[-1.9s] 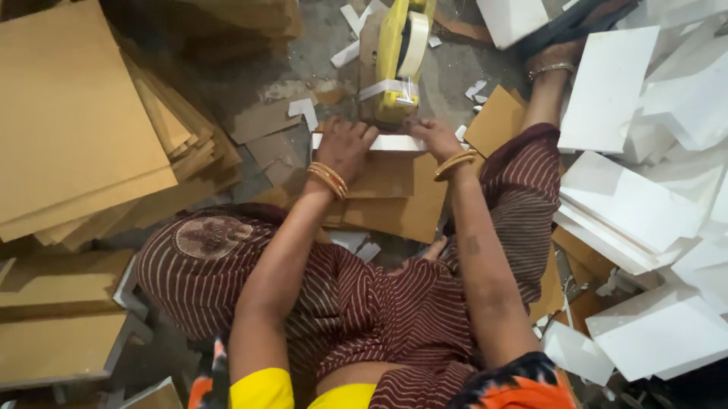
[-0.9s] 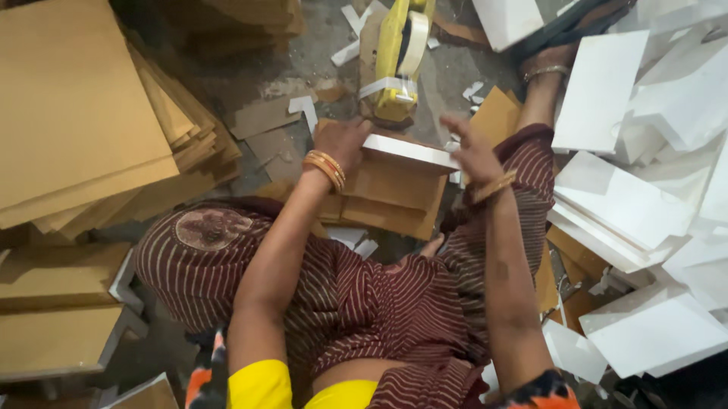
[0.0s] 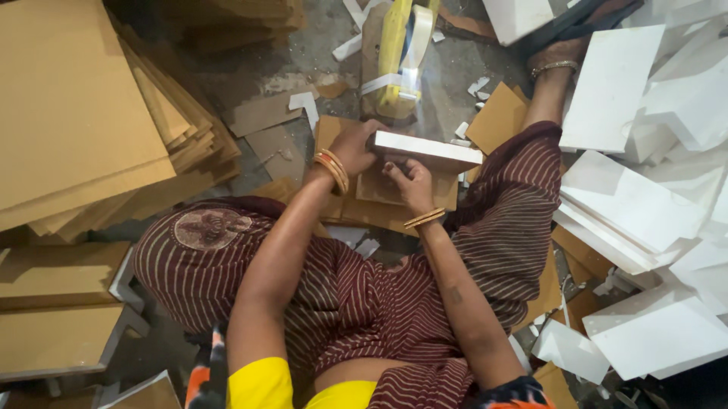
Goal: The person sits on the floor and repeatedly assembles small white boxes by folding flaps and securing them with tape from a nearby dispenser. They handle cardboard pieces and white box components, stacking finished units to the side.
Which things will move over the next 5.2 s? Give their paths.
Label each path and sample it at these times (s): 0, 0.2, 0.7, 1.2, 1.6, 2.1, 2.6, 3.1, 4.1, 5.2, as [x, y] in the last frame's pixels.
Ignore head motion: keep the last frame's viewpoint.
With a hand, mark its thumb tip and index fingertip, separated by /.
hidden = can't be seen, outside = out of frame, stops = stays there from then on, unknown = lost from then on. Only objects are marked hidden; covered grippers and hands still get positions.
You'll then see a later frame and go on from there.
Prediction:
white foam corner piece with cardboard lining: [419, 164] [420, 162] [418, 163] [417, 174] [416, 185] [470, 166] hidden hidden hidden hidden
white foam corner piece: [611, 90] [611, 90] [611, 90] [611, 90] [611, 90] [611, 90] [611, 90] [617, 99] [406, 197] [388, 178]
left hand: [377, 151]/[387, 126] [393, 155]/[386, 129] [379, 153]/[384, 132] [368, 151]/[377, 128] [370, 154]/[379, 128] [385, 153]/[376, 138] [372, 172]/[374, 150] [380, 179]/[383, 140] [396, 140]/[395, 128] [391, 171]/[395, 153]
right hand: [388, 165]/[387, 159] [389, 164]/[388, 158] [420, 133]/[422, 131] [396, 133]/[394, 129] [433, 164]/[433, 157] [497, 199]/[511, 185] [403, 179]/[410, 161] [569, 112]/[626, 89] [422, 236]/[408, 207] [391, 202]/[385, 183]

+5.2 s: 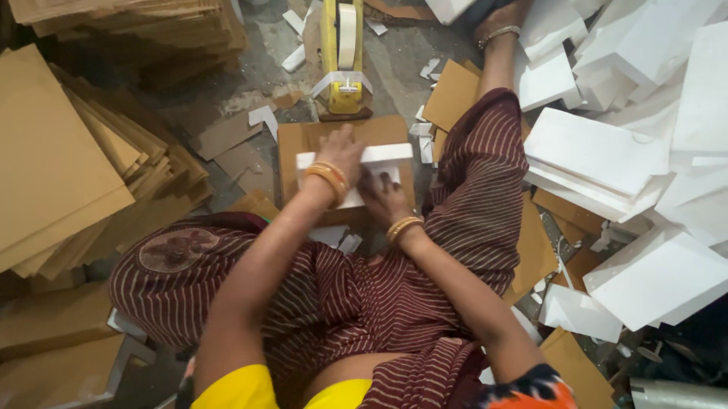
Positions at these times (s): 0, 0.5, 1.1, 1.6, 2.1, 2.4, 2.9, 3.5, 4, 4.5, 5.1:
white foam corner piece: [355, 173] [341, 166] [345, 165] [354, 163] [355, 162] [358, 157] [355, 160] [354, 161] [356, 158] [352, 162] [346, 152]
folded brown cardboard piece: [532, 245] [532, 245] [532, 245] [532, 245] [532, 245] [551, 241] [553, 260] [610, 245] [541, 220] [452, 204] [342, 182]
left hand: [357, 165]/[358, 147] [349, 162]/[342, 145] [352, 161]/[349, 132] [355, 164]/[342, 141] [356, 159]/[342, 132] [361, 155]/[345, 140] [361, 157]/[349, 140] [360, 156]/[351, 137] [359, 158]/[347, 141] stops
right hand: [370, 197]/[360, 179] [403, 168]/[415, 135] [370, 162]/[379, 136] [544, 190]/[555, 177] [514, 254]/[544, 224] [524, 262]/[533, 232] [549, 252]/[551, 228] [656, 257]/[668, 233] [538, 214]/[574, 195] [513, 224]/[494, 192] [369, 165]/[367, 154]

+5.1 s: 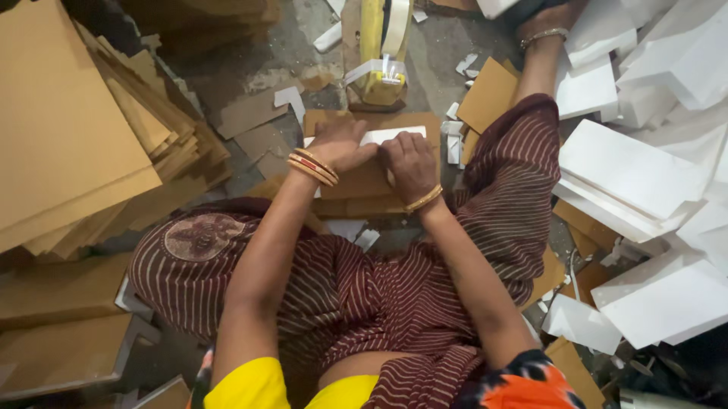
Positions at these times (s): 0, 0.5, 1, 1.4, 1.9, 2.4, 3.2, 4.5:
white foam corner piece: [365, 141] [364, 135] [362, 137] [344, 128] [346, 126] [348, 122] [351, 122] [392, 128]
folded brown cardboard piece: [364, 175] [371, 162] [369, 166] [358, 156] [353, 155] [353, 154] [356, 153] [386, 162]
left hand: [374, 147]/[362, 130] [355, 138]/[358, 126] [361, 153]/[362, 128] [356, 135]/[346, 111] [347, 132]/[347, 110] [354, 132]/[349, 112] [349, 126]/[353, 109] [352, 136]/[351, 114]
right hand: [387, 155]/[386, 144] [414, 155]/[446, 114] [391, 159]/[410, 113] [376, 143]/[391, 117] [389, 59]/[386, 65] [392, 140]/[389, 135] [401, 98]/[401, 96] [449, 117]/[437, 94]

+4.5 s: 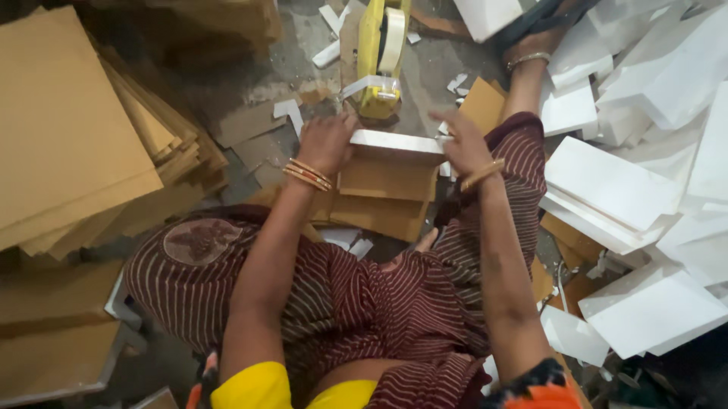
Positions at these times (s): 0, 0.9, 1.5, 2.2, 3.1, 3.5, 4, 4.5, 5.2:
white foam corner piece: [389, 144] [415, 144] [417, 142] [409, 162] [361, 142] [350, 143] [352, 133] [351, 136] [356, 143]
folded brown cardboard piece: [384, 176] [405, 176] [404, 172] [398, 190] [372, 171] [357, 171] [355, 165] [357, 170] [358, 173]
left hand: [351, 150]/[351, 130] [373, 152]/[377, 129] [366, 154]/[372, 130] [359, 153]/[363, 139] [358, 151]/[367, 132] [350, 144]/[356, 126] [351, 138]/[359, 120] [352, 139]/[359, 123] [356, 147]/[365, 125]
right hand: [444, 136]/[433, 115] [381, 167]/[378, 162] [395, 119]/[398, 116] [407, 148]/[404, 144] [407, 196]/[407, 185] [411, 91]/[406, 95] [395, 156]/[391, 152] [402, 153]/[408, 149] [391, 124]/[387, 126]

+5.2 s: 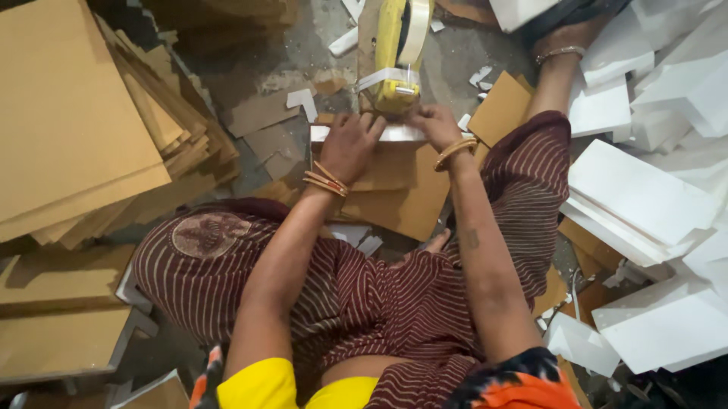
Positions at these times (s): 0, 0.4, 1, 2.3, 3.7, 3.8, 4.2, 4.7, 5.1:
white foam corner piece: [371, 136] [388, 154] [402, 151] [430, 143] [431, 159] [433, 158] [425, 158] [432, 118] [432, 132]
folded brown cardboard piece: [372, 167] [381, 184] [393, 182] [418, 174] [416, 185] [417, 184] [412, 188] [444, 162] [459, 147]
left hand: [371, 141]/[381, 118] [391, 160]/[401, 147] [364, 146]/[371, 128] [391, 151]/[389, 127] [375, 157]/[380, 144] [375, 154]/[382, 144] [388, 155]/[393, 135] [414, 157]/[405, 125] [405, 131]/[403, 118]
right hand: [408, 116]/[404, 117] [427, 149]/[417, 131] [454, 165]/[445, 130] [386, 163]/[386, 159] [411, 140]/[417, 132] [418, 141]/[431, 128] [442, 177]/[438, 145] [438, 169]/[445, 158] [455, 185]/[462, 171]

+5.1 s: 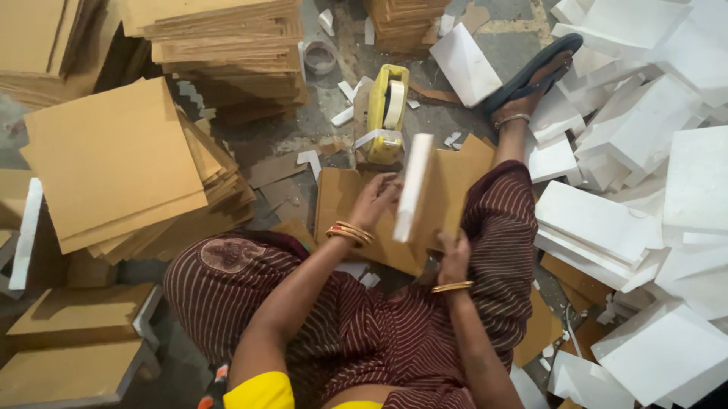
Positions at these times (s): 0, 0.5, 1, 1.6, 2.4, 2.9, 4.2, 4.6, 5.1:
white foam corner piece: [597, 223] [597, 223] [612, 231] [565, 271] [412, 239] [417, 243] [380, 210] [382, 208] [386, 210]
left hand: [396, 188]/[395, 180] [397, 208]/[391, 201] [391, 223]/[389, 197] [392, 227]/[390, 190] [390, 180]/[389, 176] [408, 197]/[406, 196] [378, 205]/[373, 186] [375, 207]/[373, 191] [379, 209]/[373, 193]
right hand: [442, 233]/[447, 223] [359, 231]/[358, 212] [555, 221]/[591, 196] [563, 264]/[582, 261] [393, 276]/[396, 243] [386, 274]/[398, 240] [417, 197]/[415, 186] [455, 197]/[455, 192] [564, 271]/[565, 266]

